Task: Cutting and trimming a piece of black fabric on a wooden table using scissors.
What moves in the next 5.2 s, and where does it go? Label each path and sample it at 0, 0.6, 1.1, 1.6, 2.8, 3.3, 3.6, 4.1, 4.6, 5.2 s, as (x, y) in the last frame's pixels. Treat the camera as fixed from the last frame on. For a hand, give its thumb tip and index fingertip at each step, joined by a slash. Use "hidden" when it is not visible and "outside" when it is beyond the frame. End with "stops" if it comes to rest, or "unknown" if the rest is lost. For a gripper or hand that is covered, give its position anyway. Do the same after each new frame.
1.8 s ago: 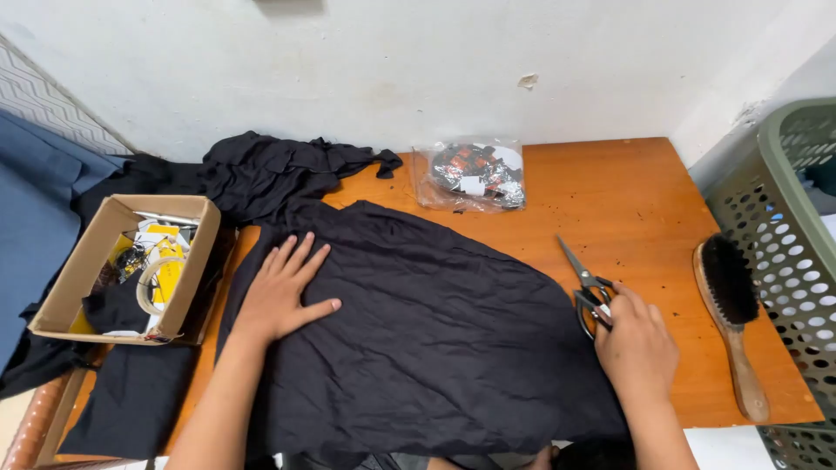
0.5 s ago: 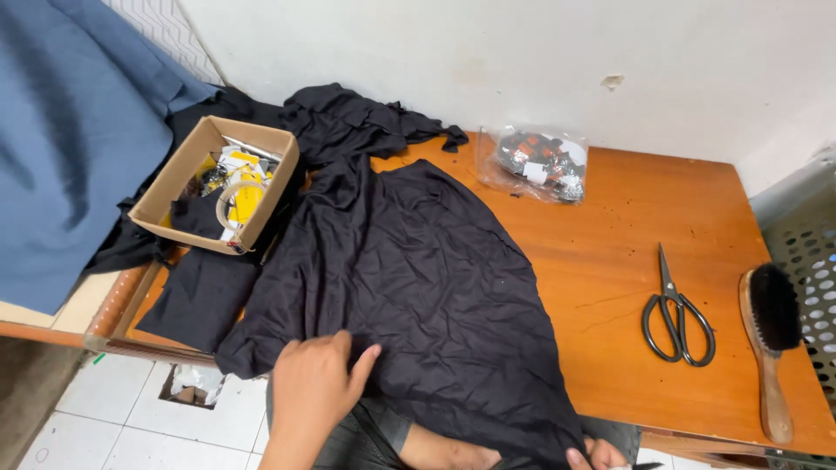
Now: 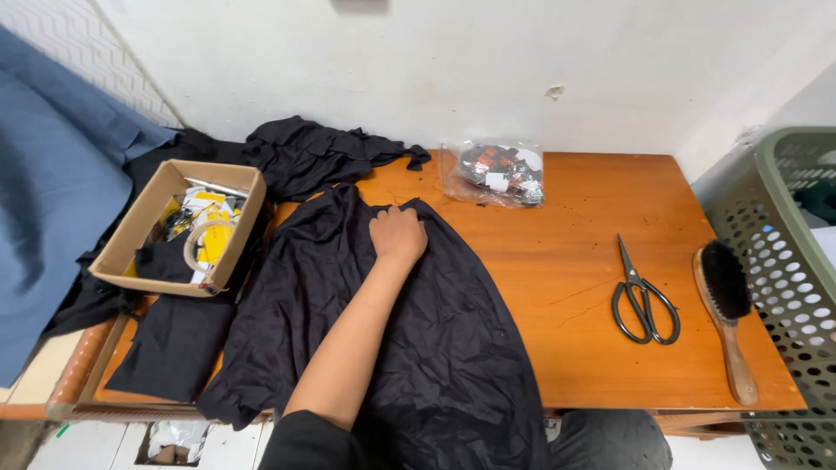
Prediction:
large black fabric piece: (405, 333) (425, 293) (414, 316) (426, 309) (382, 210) (387, 245) (379, 256) (373, 255) (387, 257) (395, 258)
small thread snips: (620, 451) (614, 454) (704, 443) hidden (652, 361) (659, 382) (638, 390) (669, 469) (590, 434) outside
left hand: (421, 224)/(409, 225) (528, 112)/(530, 104) (267, 392)/(252, 368) (248, 420)/(263, 402) (120, 151)/(98, 136) (142, 239)/(101, 216) (145, 254)/(109, 237) (92, 285)/(63, 282) outside/(477, 464) (535, 412)/(551, 417)

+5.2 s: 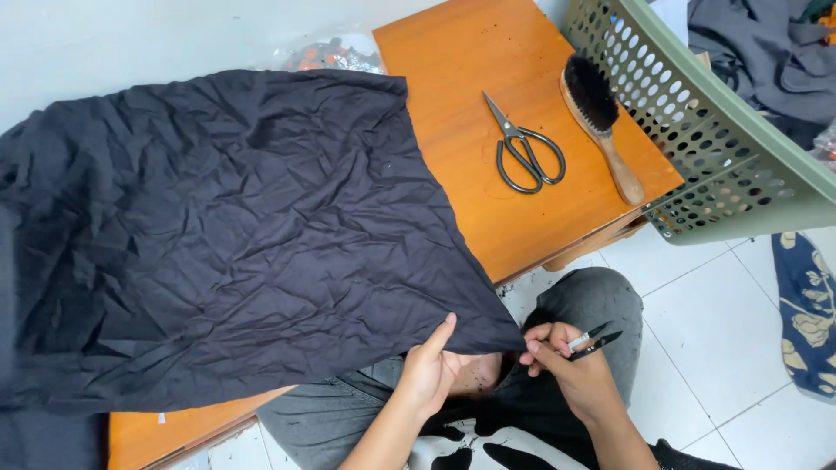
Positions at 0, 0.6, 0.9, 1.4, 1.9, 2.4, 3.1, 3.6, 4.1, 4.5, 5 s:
large black fabric piece: (235, 235) (248, 223) (240, 229) (224, 241) (232, 236) (229, 231) (223, 252) (219, 256) (222, 255) (223, 254) (222, 246)
small thread snips: (588, 342) (540, 344) (532, 360) (525, 390) (564, 383) (628, 385) (460, 397) (457, 383) (456, 380) (456, 381) (460, 386)
left hand: (453, 316)/(474, 310) (492, 362)/(503, 355) (489, 386)/(493, 373) (476, 400)/(468, 361) (436, 344)/(451, 374) (374, 336)/(437, 351) (428, 392)/(431, 383) (429, 390)/(436, 388) (434, 391)/(441, 390) (436, 392)/(442, 391) (427, 394)/(432, 393)
right hand: (532, 345)/(562, 358) (495, 361)/(532, 365) (485, 374)/(517, 381) (480, 405)/(516, 406) (514, 403)/(559, 396) (566, 407)/(616, 393) (466, 387)/(482, 411) (461, 377)/(477, 400) stops

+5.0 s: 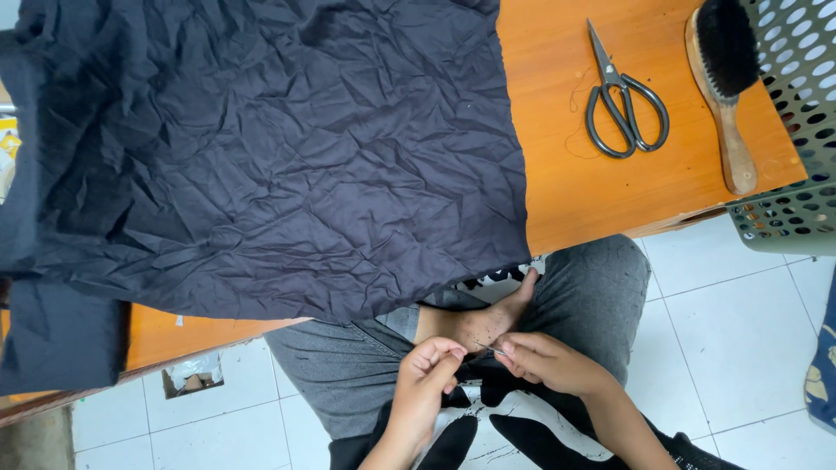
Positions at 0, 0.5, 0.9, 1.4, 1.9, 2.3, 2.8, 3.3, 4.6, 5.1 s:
large black fabric piece: (268, 157) (268, 157) (274, 147) (293, 107) (347, 82) (361, 80) (361, 80) (361, 80) (301, 117) (272, 114)
small thread snips: (496, 351) (544, 285) (603, 307) (653, 221) (616, 291) (566, 309) (591, 289) (571, 288) (578, 265) (590, 265)
left hand: (460, 352)/(465, 353) (185, 377)/(90, 367) (503, 173)/(502, 110) (499, 64)/(503, 1) (555, 214)/(571, 178) (549, 239)/(568, 169) (566, 242)/(586, 240) (527, 262)/(593, 208) outside outside
right hand: (500, 344)/(515, 371) (512, 289)/(533, 297) (550, 307)/(587, 326) (600, 216)/(633, 233) (628, 278)/(601, 298) (566, 292)/(542, 309) (601, 292)/(580, 318) (584, 282)/(561, 302) (547, 247)/(563, 269) unknown

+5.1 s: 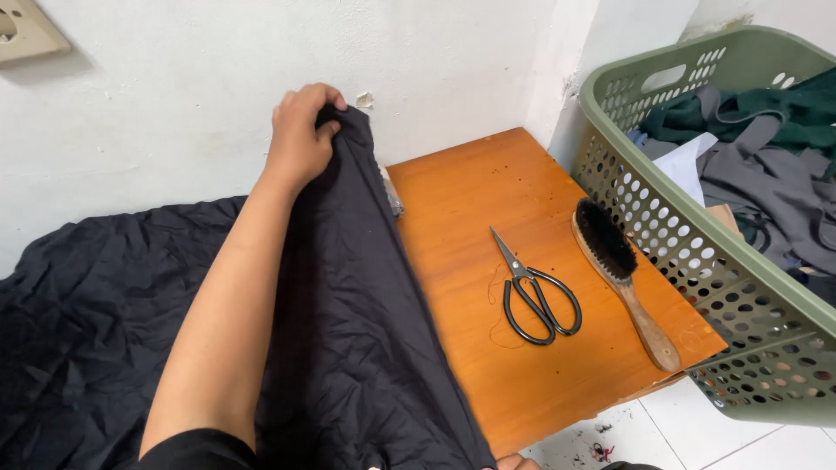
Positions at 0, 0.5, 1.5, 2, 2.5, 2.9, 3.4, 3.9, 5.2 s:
large black fabric piece: (196, 346) (223, 329) (202, 386) (231, 394) (285, 382) (285, 378) (295, 389) (305, 374) (308, 374)
small thread snips: (546, 469) outside outside outside outside outside outside outside outside
left hand: (324, 129)/(341, 111) (412, 222)/(411, 195) outside outside outside outside outside outside outside

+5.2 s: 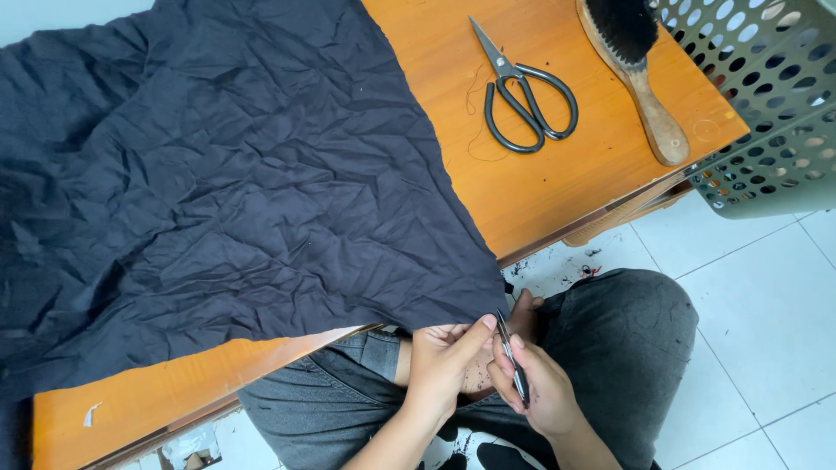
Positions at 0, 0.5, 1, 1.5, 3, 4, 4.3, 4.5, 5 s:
left hand: (491, 318)/(485, 343) (495, 323)/(492, 350) (494, 327)/(489, 355) (500, 336)/(499, 365) (490, 346)/(487, 379) (492, 351)/(499, 375) stops
right hand: (513, 338)/(504, 378) (515, 338)/(508, 381) (515, 342)/(507, 388) (513, 343)/(506, 392) (504, 348)/(499, 405) (504, 344)/(505, 411) (505, 344)/(508, 415) (504, 344)/(509, 415) (505, 344)/(504, 403)

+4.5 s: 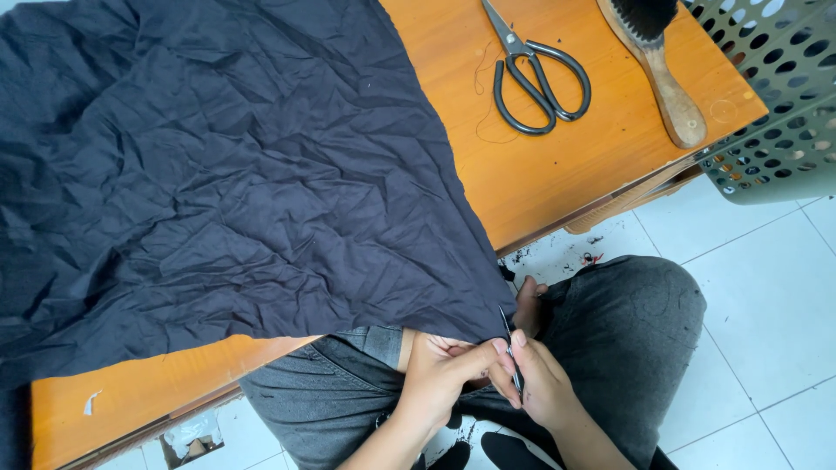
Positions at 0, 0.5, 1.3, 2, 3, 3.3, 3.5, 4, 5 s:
large black fabric piece: (225, 172) (226, 174) (228, 176) (227, 182) (226, 191) (226, 194) (226, 195) (227, 198) (229, 204)
small thread snips: (511, 350) (510, 349) (508, 347) (507, 346) (505, 338) (503, 334) (504, 334) (504, 329) (499, 324)
left hand: (505, 342)/(510, 368) (504, 344)/(511, 370) (503, 351)/(508, 366) (507, 360)/(508, 377) (508, 372)/(508, 388) (508, 376)/(508, 390) (507, 378)/(507, 390) (507, 384)/(507, 393) (506, 402)/(509, 383)
right hand: (515, 333)/(519, 404) (514, 332)/(512, 391) (513, 336)/(515, 383) (512, 335)/(517, 382) (511, 331)/(519, 379) (506, 330)/(515, 385) (512, 331)/(517, 376) (516, 333)/(497, 356) (506, 328)/(471, 318)

